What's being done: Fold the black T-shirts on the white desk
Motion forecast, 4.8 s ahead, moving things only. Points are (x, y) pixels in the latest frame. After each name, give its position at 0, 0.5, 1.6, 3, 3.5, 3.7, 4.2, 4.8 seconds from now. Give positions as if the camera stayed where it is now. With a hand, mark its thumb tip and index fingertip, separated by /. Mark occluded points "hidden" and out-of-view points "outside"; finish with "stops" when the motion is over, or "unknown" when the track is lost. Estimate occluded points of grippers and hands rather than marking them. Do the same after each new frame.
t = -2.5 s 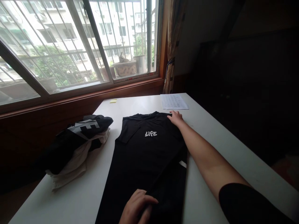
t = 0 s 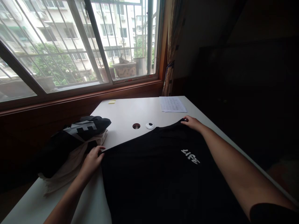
black T-shirt with white and yellow print: (164, 174) (164, 174) (166, 169) (163, 170) (163, 170) (164, 171) (164, 170) (164, 168)
left hand: (104, 153)/(105, 149) (111, 137)/(113, 136) (136, 131)/(137, 127) (128, 132)/(125, 126) (128, 132)/(125, 126) unknown
right hand: (181, 122)/(182, 121) (193, 125)/(195, 125) (176, 131)/(175, 129) (175, 136)/(179, 130) (181, 132)/(182, 124) (183, 129)/(182, 123) (185, 123)/(184, 123) (197, 126)/(198, 126)

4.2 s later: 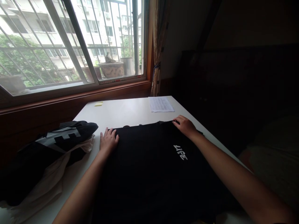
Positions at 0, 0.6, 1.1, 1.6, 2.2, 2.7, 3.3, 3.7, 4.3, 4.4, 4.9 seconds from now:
black T-shirt with white and yellow print: (156, 171) (156, 169) (159, 167) (159, 165) (158, 165) (158, 165) (158, 165) (158, 165) (156, 166) (156, 166) (159, 166)
left hand: (118, 136)/(117, 130) (157, 127)/(154, 123) (164, 122)/(159, 118) (164, 123)/(158, 116) (164, 127)/(163, 120) (164, 127)/(162, 118) (166, 128)/(169, 125) (165, 129)/(164, 122) (157, 127)/(155, 120) (151, 126)/(149, 120) (122, 158)/(127, 146)
right hand: (173, 122)/(172, 122) (184, 125)/(184, 124) (183, 122)/(188, 118) (183, 121)/(185, 118) (179, 120)/(181, 117) (181, 127)/(180, 120) (179, 126)/(180, 121) (173, 129)/(172, 123) (191, 125)/(192, 120) (196, 126)/(197, 121) (217, 164)/(211, 158)

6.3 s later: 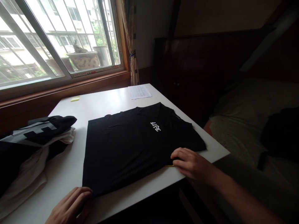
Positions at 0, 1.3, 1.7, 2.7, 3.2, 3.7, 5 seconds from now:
black T-shirt with white and yellow print: (138, 144) (139, 148) (140, 147) (139, 149) (139, 149) stops
left hand: (89, 202)/(92, 197) (79, 206)/(90, 200) unknown
right hand: (179, 164)/(175, 166) (178, 171)/(176, 173) (180, 174)/(177, 176) (197, 145)/(199, 145) (200, 142)/(198, 138) (197, 141)/(194, 138) (171, 124)/(172, 115)

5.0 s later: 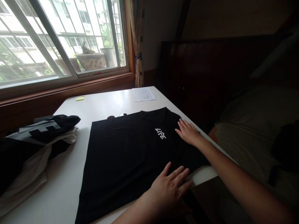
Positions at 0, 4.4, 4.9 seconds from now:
black T-shirt with white and yellow print: (140, 156) (132, 145) (132, 146)
right hand: (176, 129)/(177, 120) (166, 114)/(168, 118) (166, 121)/(167, 119)

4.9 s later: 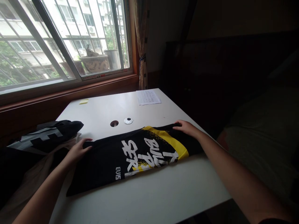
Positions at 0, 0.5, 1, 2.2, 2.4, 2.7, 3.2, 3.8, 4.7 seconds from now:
black T-shirt with white and yellow print: (136, 156) (133, 165) stops
left hand: (94, 146)/(92, 142) (80, 160)/(79, 157) (74, 172)/(73, 170) (75, 161)/(73, 162) unknown
right hand: (173, 128)/(174, 126) (173, 125)/(170, 124) (153, 136)/(149, 136) (147, 132)/(145, 130) (144, 131)/(143, 128) (145, 130)/(143, 127) (149, 134)/(147, 136) (149, 137)/(146, 139) (146, 130)/(143, 125)

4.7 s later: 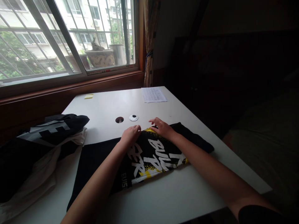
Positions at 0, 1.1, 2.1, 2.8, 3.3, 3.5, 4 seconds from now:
left hand: (141, 131)/(140, 131) (154, 131)/(155, 129) (154, 128)/(154, 125) (175, 171)/(175, 164) (174, 170)/(175, 162) (166, 149)/(167, 138) (147, 145)/(149, 134)
right hand: (152, 128)/(149, 123) (185, 128)/(183, 128) (185, 124)/(185, 118) (210, 149)/(208, 140) (215, 140)/(211, 137) (199, 133)/(192, 129) (172, 136)/(170, 126)

